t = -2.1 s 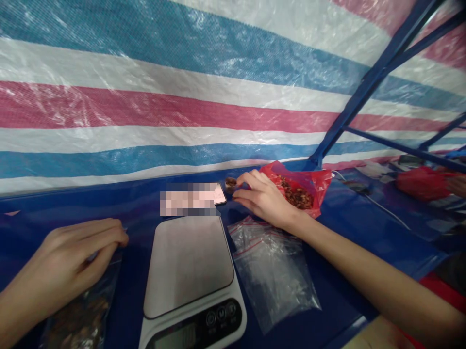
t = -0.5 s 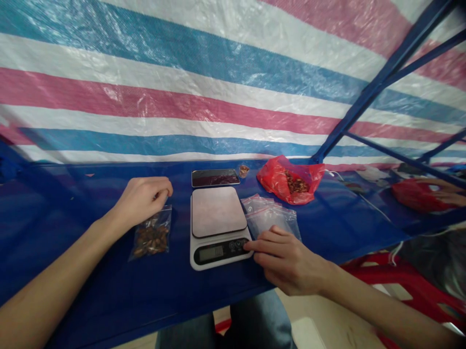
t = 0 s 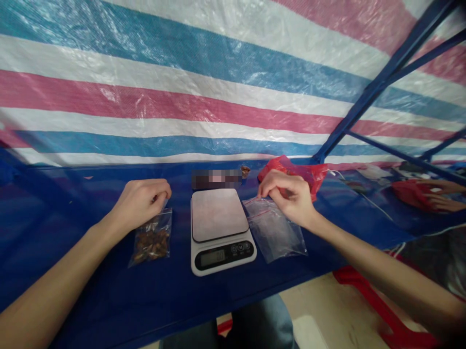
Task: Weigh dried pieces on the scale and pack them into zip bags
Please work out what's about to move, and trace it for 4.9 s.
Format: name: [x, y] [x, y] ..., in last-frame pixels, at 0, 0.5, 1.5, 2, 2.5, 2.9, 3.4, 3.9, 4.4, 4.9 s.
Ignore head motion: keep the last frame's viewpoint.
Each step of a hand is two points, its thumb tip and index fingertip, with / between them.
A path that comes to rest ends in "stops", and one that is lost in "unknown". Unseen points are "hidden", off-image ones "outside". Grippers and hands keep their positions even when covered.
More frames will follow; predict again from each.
small clear plastic cup: [245, 172] [245, 172] [247, 166] [222, 203] [222, 207] [222, 207] [222, 207] [222, 207] [221, 207] [203, 190]
clear zip bag: hidden hidden hidden hidden [262, 213] [274, 223] [252, 199] [201, 192] [183, 199] [181, 199]
left hand: [162, 191]/[168, 200] [162, 191]/[168, 201] [163, 190]/[167, 201] [164, 191]/[169, 200] [167, 192]/[172, 201] [190, 190]/[198, 191] [231, 183]/[245, 178] [199, 189]/[207, 182] [189, 196]/[190, 194] [193, 200]/[193, 194]
right hand: [268, 192]/[266, 205] [268, 254]/[266, 265] [243, 170]/[241, 150] [219, 212]/[205, 181] [259, 225]/[254, 213] [278, 200]/[277, 208] [237, 197]/[228, 191] [233, 200]/[214, 193] [219, 215]/[218, 199] [199, 205]/[196, 191]

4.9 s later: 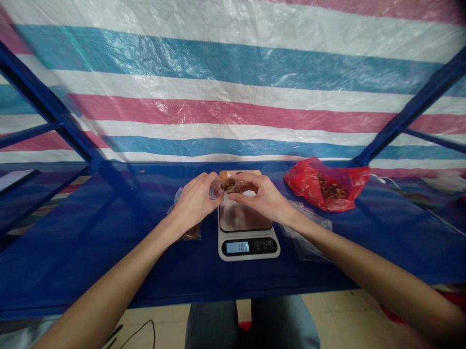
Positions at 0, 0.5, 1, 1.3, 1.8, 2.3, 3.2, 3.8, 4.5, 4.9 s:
small clear plastic cup: [232, 185] [214, 183] [275, 175] [279, 184] hidden hidden hidden [278, 185] stops
clear zip bag: [211, 193] [204, 189] [204, 186] [211, 182] [250, 190] [248, 195] [253, 204] [148, 154] [174, 198] [174, 198]
red plastic bag of dried pieces: [326, 184] [326, 184] [326, 184] [326, 184] [326, 184] [326, 184] [326, 184] [326, 184] [318, 188] [316, 184]
left hand: [221, 194]/[221, 190] [220, 191]/[221, 185] [217, 174]/[213, 165] [231, 168]/[226, 171] [255, 178]/[256, 178] [244, 173]/[245, 185] [258, 185]/[255, 192] [160, 130]/[158, 144] [165, 165]/[165, 161] [168, 168]/[169, 164]
right hand: [228, 198]/[225, 186] [214, 187]/[207, 184] [270, 176]/[273, 172] [272, 179]/[271, 178] [262, 173]/[262, 186] [259, 178]/[260, 193] [259, 183]/[256, 196] [336, 135]/[328, 149] [315, 176]/[301, 165] [310, 176]/[298, 166]

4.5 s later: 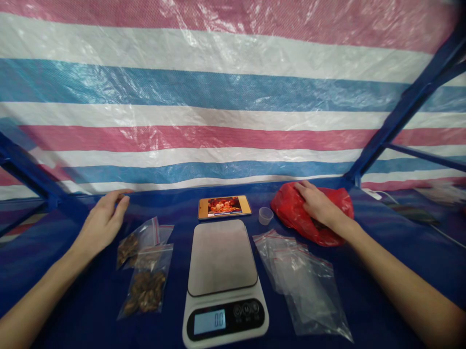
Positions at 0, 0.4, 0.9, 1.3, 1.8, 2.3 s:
red plastic bag of dried pieces: [311, 212] [309, 209] [312, 210] [316, 214] [319, 217] [322, 219]
left hand: [132, 200]/[134, 194] [135, 204]/[139, 196] [121, 205]/[124, 210] [137, 209]/[131, 197] [137, 206]/[133, 195] unknown
right hand: [306, 199]/[290, 186] [301, 198]/[287, 187] [298, 198]/[285, 193] [287, 197]/[287, 193] unknown

